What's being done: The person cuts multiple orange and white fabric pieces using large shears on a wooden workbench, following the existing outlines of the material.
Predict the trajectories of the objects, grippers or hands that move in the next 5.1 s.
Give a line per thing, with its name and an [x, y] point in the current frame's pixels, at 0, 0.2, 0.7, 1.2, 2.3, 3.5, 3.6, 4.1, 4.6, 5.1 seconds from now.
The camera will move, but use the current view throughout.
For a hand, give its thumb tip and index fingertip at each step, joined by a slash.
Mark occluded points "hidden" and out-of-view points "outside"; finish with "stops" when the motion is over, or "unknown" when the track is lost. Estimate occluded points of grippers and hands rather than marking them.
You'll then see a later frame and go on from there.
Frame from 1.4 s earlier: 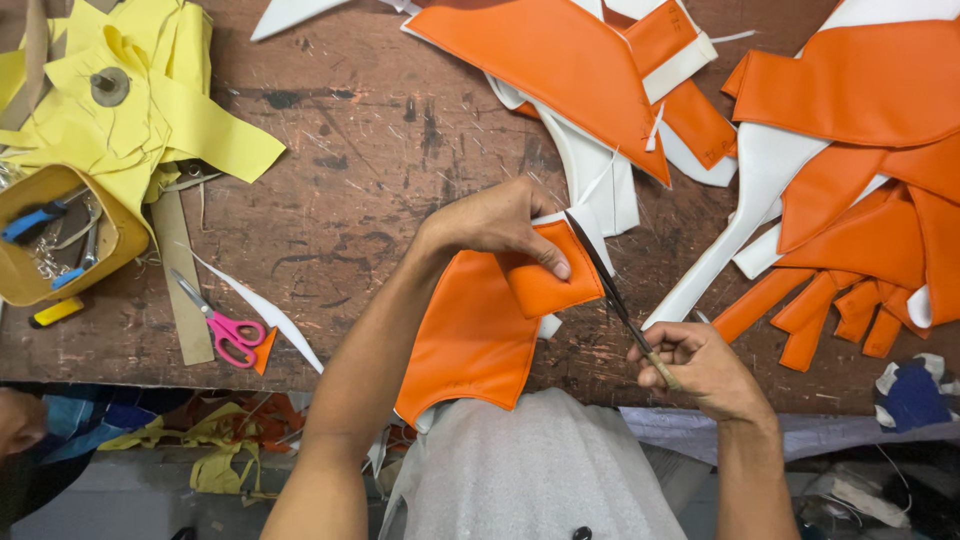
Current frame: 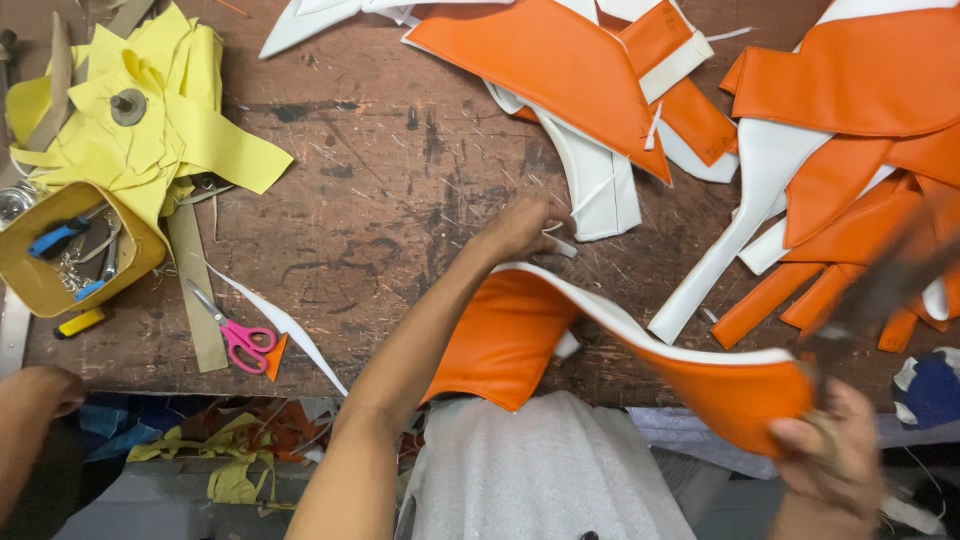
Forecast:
long curved orange panel with white backing: [600, 322] [695, 364] [649, 326] [442, 226] [417, 200] [422, 215] [420, 215] [422, 217] [437, 227] [451, 232]
large dark metal shears: [840, 345] [954, 410] [919, 353] [671, 278] [576, 302] [605, 360] [605, 361] [600, 360] [598, 361] [597, 351]
thin white trimmed strip: [561, 245] [548, 227] hidden hidden [272, 188] stops
left hand: [566, 249]/[574, 234] [517, 270]/[527, 270] [433, 369]/[436, 340] [357, 76]/[357, 38] [528, 316]/[538, 306] [544, 337]/[544, 323] [543, 337]/[543, 323] [531, 329]/[531, 317] [546, 345]/[547, 332] [535, 336]/[537, 324]
right hand: [783, 423]/[786, 369] [874, 429]/[862, 393] [860, 349]/[868, 304] [634, 320]/[651, 325] [569, 346]/[572, 336] [633, 403]/[644, 407] [633, 404]/[645, 407] [628, 407]/[640, 410] [620, 396]/[634, 400] [615, 388]/[625, 393]

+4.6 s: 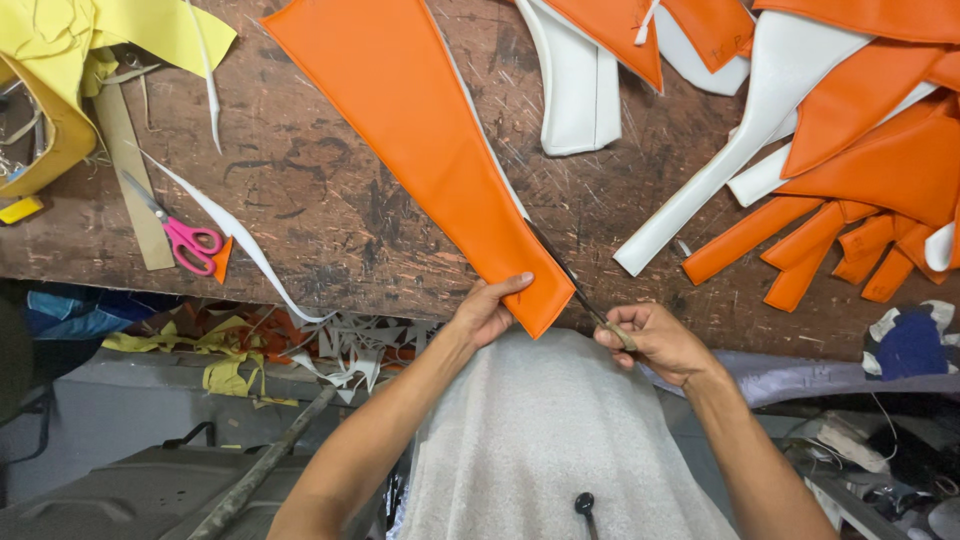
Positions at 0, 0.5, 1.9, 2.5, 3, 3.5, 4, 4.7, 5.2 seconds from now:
long curved orange panel with white backing: [413, 135] [429, 142] [453, 163] [462, 169] [467, 175] stops
large dark metal shears: [579, 297] [579, 285] [572, 271] [576, 269] [571, 261] [567, 255] [554, 251] stops
left hand: [525, 276]/[530, 263] [514, 266]/[520, 254] [520, 279]/[531, 274] [506, 265]/[515, 260] [510, 271]/[518, 266] [505, 298]/[525, 251] [501, 284]/[518, 254] [494, 298]/[509, 276] [491, 302]/[511, 283]
right hand: [597, 335]/[612, 340] [592, 326]/[604, 332] [591, 304]/[597, 316] [587, 299]/[587, 312] [581, 284]/[588, 296] [578, 283]/[585, 298] [560, 265]/[558, 285] [551, 265]/[560, 281] [552, 270]/[559, 284]

